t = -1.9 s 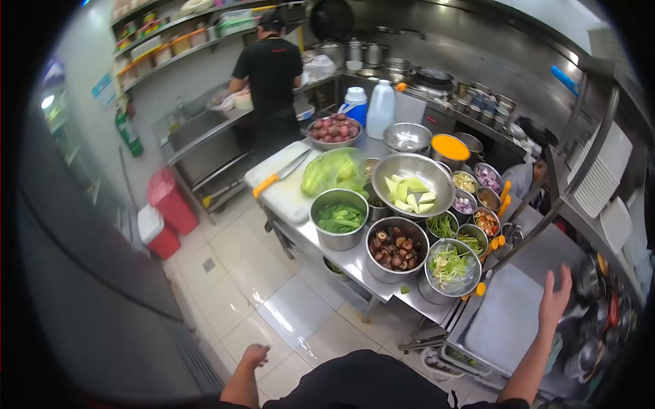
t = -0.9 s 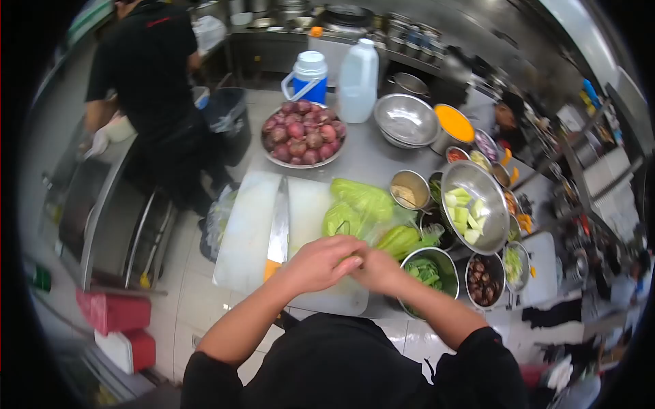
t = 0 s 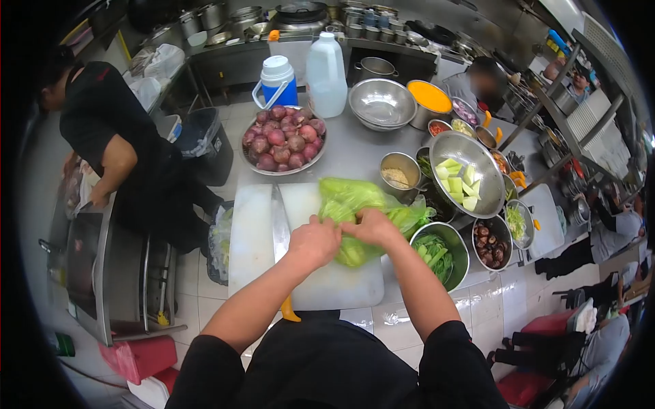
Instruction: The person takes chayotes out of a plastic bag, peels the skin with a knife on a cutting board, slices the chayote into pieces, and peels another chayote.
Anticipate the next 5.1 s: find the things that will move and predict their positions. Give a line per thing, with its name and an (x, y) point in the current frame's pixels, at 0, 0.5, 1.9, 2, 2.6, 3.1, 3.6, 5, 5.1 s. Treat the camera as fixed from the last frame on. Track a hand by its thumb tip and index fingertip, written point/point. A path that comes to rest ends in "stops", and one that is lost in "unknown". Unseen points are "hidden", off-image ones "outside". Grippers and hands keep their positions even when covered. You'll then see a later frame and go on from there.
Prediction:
large knife with yellow handle: (280, 240) (280, 240) (223, 255) (214, 249) (211, 246) (218, 252) (205, 248) (222, 251) (221, 248)
green plastic bag of chayotes: (358, 210) (366, 218) (345, 206) stops
pale green chayote: hidden hidden (293, 186) (278, 203) (247, 229) (250, 229) (268, 234) (240, 236) (242, 236)
left hand: (338, 233)/(325, 237) (341, 216)/(339, 224) (211, 278)/(211, 269) (203, 271)/(203, 264) (191, 276)/(193, 270) (200, 281)/(205, 276) (195, 264)/(199, 265) (197, 282)/(206, 256) (198, 279)/(207, 253)
right hand: (343, 227)/(357, 221) (346, 233)/(370, 202) (299, 166)/(333, 132) (285, 179)/(312, 164) (251, 240)/(247, 222) (254, 237)/(250, 220) (260, 239)/(271, 210) (237, 255)/(253, 225) (239, 253)/(254, 225)

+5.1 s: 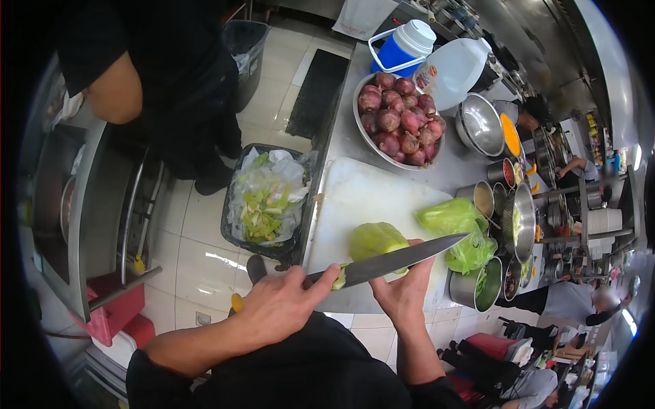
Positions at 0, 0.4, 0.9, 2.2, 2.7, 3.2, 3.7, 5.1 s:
large knife with yellow handle: (366, 269) (336, 258) (335, 247) (349, 260) (396, 270) (320, 243) (358, 246) (396, 269)
left hand: (307, 299)/(334, 268) (287, 292)/(307, 261) (290, 280)/(310, 252) (302, 292)/(320, 262) (327, 291)/(364, 266) (280, 274)/(298, 247) (308, 274)/(332, 246) (329, 290)/(363, 265)
right hand: (366, 266)/(408, 242) (384, 265)/(418, 244) (383, 264)/(418, 242) (381, 277)/(415, 253) (368, 275)/(409, 248) (380, 272)/(416, 248) (382, 270)/(417, 246) (373, 274)/(409, 248)

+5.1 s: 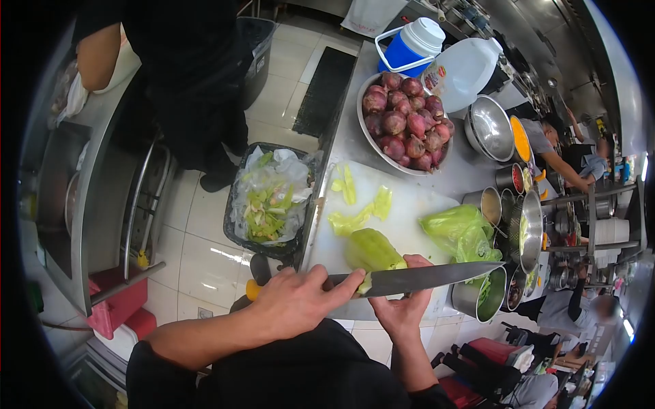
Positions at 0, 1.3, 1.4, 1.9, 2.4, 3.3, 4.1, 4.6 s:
large knife with yellow handle: (394, 281) (334, 258) (315, 266) (391, 278) (349, 257) (336, 253) (405, 285) (384, 278)
pale green chayote: (376, 257) (388, 260) (389, 261) (377, 255) (386, 256) (388, 262) (381, 263) (381, 261)
left hand: (324, 299)/(360, 276) (292, 290)/(302, 269) (278, 297)/(287, 277) (319, 300)/(354, 273) (294, 283)/(321, 256) (294, 279)/(305, 261) (332, 304)/(369, 279) (321, 301)/(357, 276)
right hand: (371, 284)/(409, 259) (390, 283)/(423, 264) (391, 283)/(422, 264) (369, 283)/(409, 260) (382, 276)/(420, 254) (389, 283)/(427, 263) (376, 291)/(413, 268) (382, 287)/(410, 272)

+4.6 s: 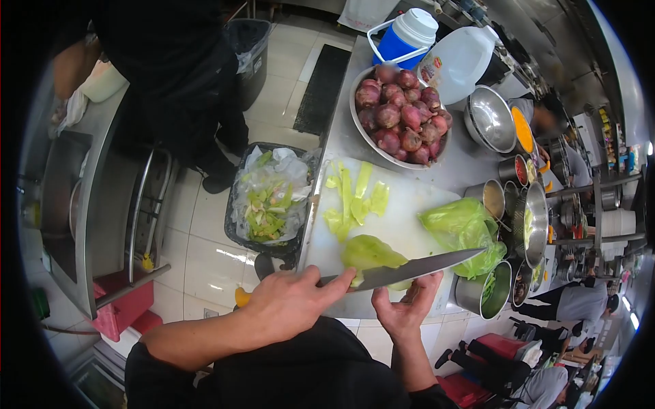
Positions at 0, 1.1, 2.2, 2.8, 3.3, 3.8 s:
large knife with yellow handle: (379, 276) (365, 263) (340, 255) (366, 258) (404, 279) (342, 265)
pale green chayote: (376, 259) (380, 263) (387, 264) (388, 260) (380, 259) (387, 265)
left hand: (314, 300)/(350, 274) (305, 289)/(332, 262) (300, 281)/(310, 268) (317, 291)/(332, 265) (339, 303)/(364, 276) (292, 298)/(313, 269)
right hand: (378, 285)/(406, 269) (384, 287)/(410, 273) (395, 286)/(424, 273) (395, 281)/(418, 265) (384, 283)/(409, 268) (392, 278)/(416, 264)

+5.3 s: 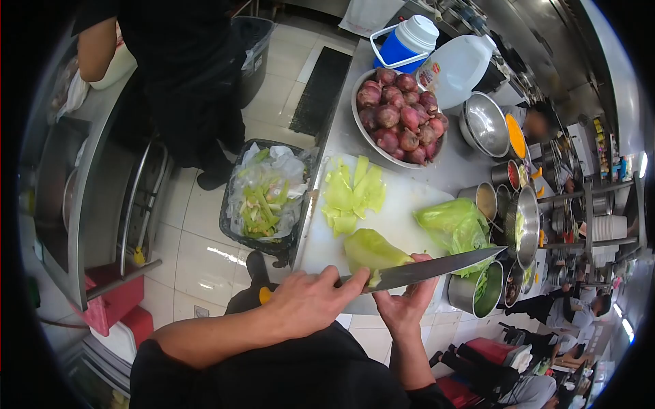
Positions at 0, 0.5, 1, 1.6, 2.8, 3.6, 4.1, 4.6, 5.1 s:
large knife with yellow handle: (399, 275) (325, 269) (371, 258) (336, 250) (361, 247) (402, 266) (361, 263) (337, 255) (324, 255)
pale green chayote: (379, 255) (385, 249) (380, 247) (382, 251) (390, 255) (387, 245) stops
left hand: (335, 298)/(360, 271) (280, 296)/(297, 269) (313, 291)/(336, 259) (292, 281)/(305, 259) (319, 279)/(329, 256) (337, 294)/(362, 263) (310, 294)/(330, 263) (289, 292)/(305, 262) (294, 282)/(302, 264)
right hand: (375, 279)/(411, 256) (391, 262)/(419, 246) (386, 262)/(416, 247) (386, 261)/(416, 245) (397, 270)/(425, 257) (392, 266)/(417, 251) (397, 261)/(417, 245) (396, 254)/(414, 238) (398, 259)/(419, 244)

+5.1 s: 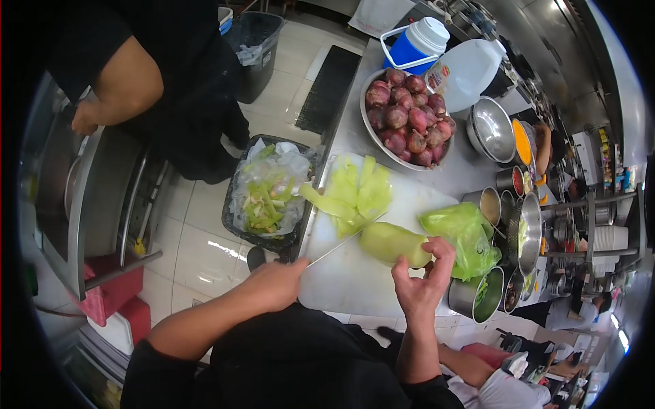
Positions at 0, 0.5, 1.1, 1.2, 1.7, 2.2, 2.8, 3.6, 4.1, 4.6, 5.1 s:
large knife with yellow handle: (327, 254) (359, 250) (386, 252) (371, 254) (333, 250) (372, 225) (348, 239) (361, 248) (248, 223) (234, 221) (232, 229)
pale green chayote: (395, 244) (392, 241) (386, 238) (388, 237) (386, 242) (390, 251) (391, 260) (401, 265) stops
pile of green chayote peels: (353, 193) (353, 193) (353, 193) (353, 193) (353, 193) (353, 193) (353, 193) (353, 193) (345, 190) (277, 191) (270, 197)
left hand: (296, 280)/(305, 262) (311, 282)/(328, 254) (327, 284)/(350, 252) (315, 285)/(336, 254) (286, 286)/(300, 261) (334, 252)/(338, 241) (325, 262)/(324, 251) (330, 272)/(334, 259) (242, 263)/(242, 255) (233, 250)/(234, 246) (229, 256)/(230, 253)
right hand: (402, 260)/(424, 247) (402, 260)/(419, 246) (397, 258)/(414, 244) (398, 258)/(415, 244) (394, 258)/(411, 243) (398, 273)/(417, 264) (390, 282)/(413, 265) (386, 285)/(422, 269) (328, 220)/(378, 184) (273, 203)/(299, 170) (317, 208)/(338, 194)

